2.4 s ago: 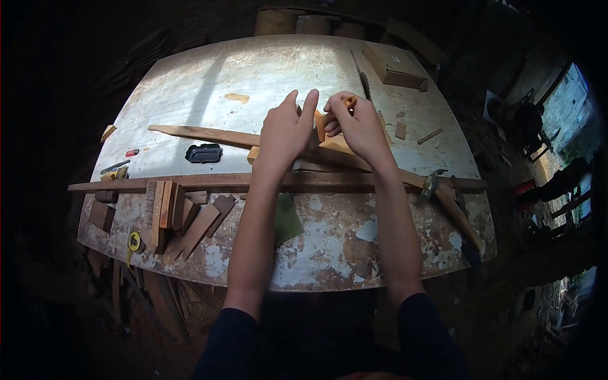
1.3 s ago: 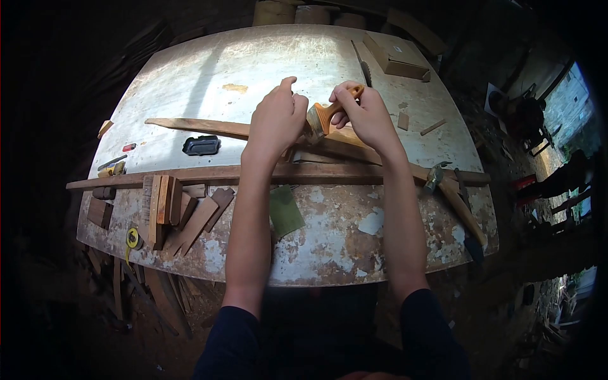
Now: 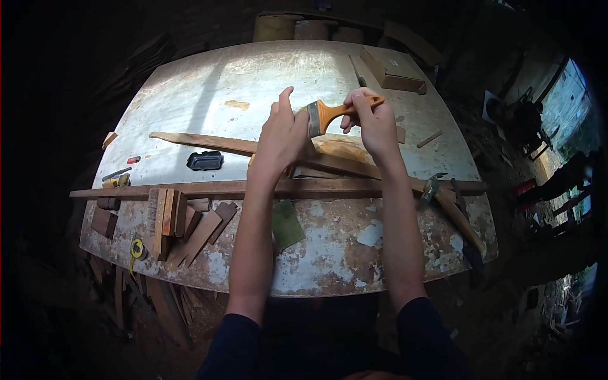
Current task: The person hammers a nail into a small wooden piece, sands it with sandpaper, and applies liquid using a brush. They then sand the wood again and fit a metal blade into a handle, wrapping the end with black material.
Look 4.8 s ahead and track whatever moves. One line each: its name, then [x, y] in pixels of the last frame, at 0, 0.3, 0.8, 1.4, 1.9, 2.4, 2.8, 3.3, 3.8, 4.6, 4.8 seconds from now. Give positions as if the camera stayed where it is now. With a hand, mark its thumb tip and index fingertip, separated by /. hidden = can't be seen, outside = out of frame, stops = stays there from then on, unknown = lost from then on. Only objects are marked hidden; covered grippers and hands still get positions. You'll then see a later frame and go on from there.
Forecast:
orange-handled paintbrush: [334, 112] [332, 111] [346, 103] [323, 118] [325, 109] [322, 116] [326, 140] [318, 139] [322, 114] [341, 114] [339, 124]
small wooden piece with nail: [309, 144] [302, 138] [297, 144] [291, 140] [291, 140] [288, 143] [291, 143] [289, 143] [291, 142] [297, 132] [295, 131]
left hand: [299, 108]/[287, 90] [304, 116]/[297, 105] [308, 118]/[286, 125] [302, 103]/[274, 124] [299, 102]/[271, 126] [298, 103]/[269, 127] [299, 102]/[272, 126] [293, 101]/[268, 126] [301, 101]/[272, 127] [306, 106]/[286, 125] [301, 109]/[283, 125]
right hand: [354, 91]/[344, 104] [348, 95]/[338, 108] [364, 85]/[352, 97] [345, 95]/[334, 108] [345, 89]/[333, 102] [341, 96]/[329, 109] [335, 109]/[330, 124] [321, 112]/[319, 127] [348, 92]/[335, 104] [359, 95]/[349, 108] [353, 101]/[345, 113]

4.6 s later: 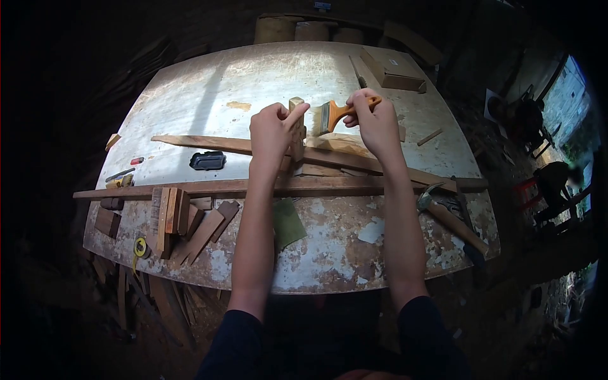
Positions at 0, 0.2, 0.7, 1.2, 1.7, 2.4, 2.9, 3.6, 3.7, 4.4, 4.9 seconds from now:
orange-handled paintbrush: [340, 112] [338, 123] [328, 121] [326, 125] [317, 141] [330, 128] [381, 150] stops
small wooden piece with nail: [297, 131] [296, 130] [288, 129] [286, 130] [289, 131] [293, 137] [307, 129] [428, 199] [427, 205] [339, 260] [332, 255]
left hand: [305, 105]/[286, 124] [301, 108]/[284, 124] [287, 113]/[280, 123] [286, 115]/[279, 125] [289, 115]/[281, 125] [294, 119]/[283, 127] [308, 125]/[298, 114] [386, 193]/[380, 170] [384, 202]/[377, 183] [302, 276]/[292, 266] [308, 273]/[301, 264]
right hand: [356, 93]/[347, 106] [351, 99]/[344, 111] [346, 102]/[338, 112] [348, 103]/[341, 113] [329, 113]/[324, 127] [342, 104]/[338, 116] [424, 170]/[421, 164] [446, 230]/[457, 217] [453, 227]/[463, 216] [487, 249]/[489, 258] [475, 260]/[483, 263]

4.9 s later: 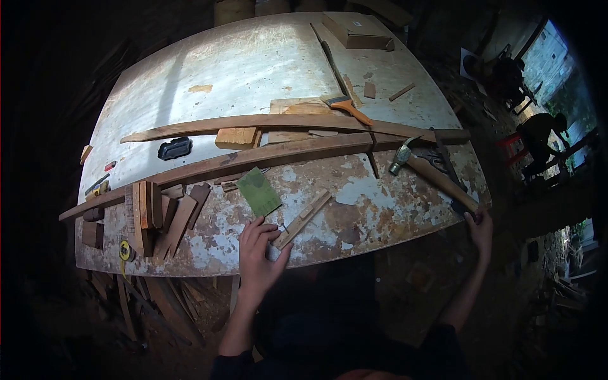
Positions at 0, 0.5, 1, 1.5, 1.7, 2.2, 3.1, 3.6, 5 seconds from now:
small wooden piece with nail: [302, 220] [301, 219] [311, 231] stops
long metal blade with black-wrapped handle: [452, 175] [484, 180] [386, 167] [235, 242] [252, 235] [236, 223] [254, 181] [247, 174] [250, 147]
left hand: [288, 246]/[278, 236] [287, 246]/[277, 236] [302, 253]/[299, 241] [264, 238]/[272, 231] [277, 236]/[288, 232] [268, 227]/[281, 222] [290, 190]/[300, 186] [277, 176]/[286, 172] [260, 143]/[289, 137]
right hand: [467, 214]/[475, 216] [491, 207]/[496, 209] [421, 211]/[424, 211] [311, 256]/[321, 231] [307, 259]/[311, 239] [315, 250]/[318, 237] [356, 183]/[350, 185] [354, 167]/[347, 167] [314, 193]/[314, 179]

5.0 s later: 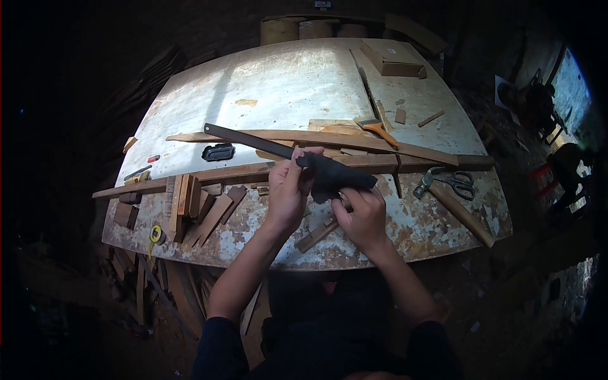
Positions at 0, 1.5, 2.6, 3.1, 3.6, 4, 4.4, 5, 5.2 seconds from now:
small wooden piece with nail: [321, 232] [321, 232] [321, 232] [321, 232] [321, 232] [321, 232] [318, 210] [335, 219] [337, 223]
long metal blade with black-wrapped handle: [285, 152] [294, 179] [302, 180] [300, 205] [345, 234] [376, 227] [375, 243] [389, 254] [388, 260]
left hand: [294, 151]/[319, 150] [306, 181]/[325, 186] [334, 210]/[343, 208] [328, 256]/[326, 245] [345, 283]/[345, 274] [311, 249]/[305, 233] [316, 247]/[312, 234] [326, 260]/[332, 245] [329, 264]/[335, 251]
right hand: [337, 201]/[338, 188] [339, 230]/[331, 220] [355, 237]/[356, 227] [340, 266]/[342, 260] [345, 290]/[338, 282] [366, 282]/[359, 280] [373, 288]/[369, 284] [379, 294]/[378, 288] [382, 295]/[381, 289]

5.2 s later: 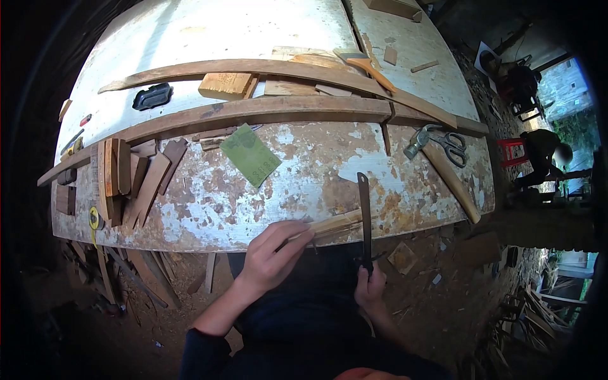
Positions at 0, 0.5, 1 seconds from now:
small wooden piece with nail: [333, 225] [335, 226] [358, 240]
long metal blade with black-wrapped handle: [367, 226] [366, 230] [369, 240]
left hand: [303, 244]/[312, 232] [317, 245]/[315, 225] [333, 253]/[333, 239]

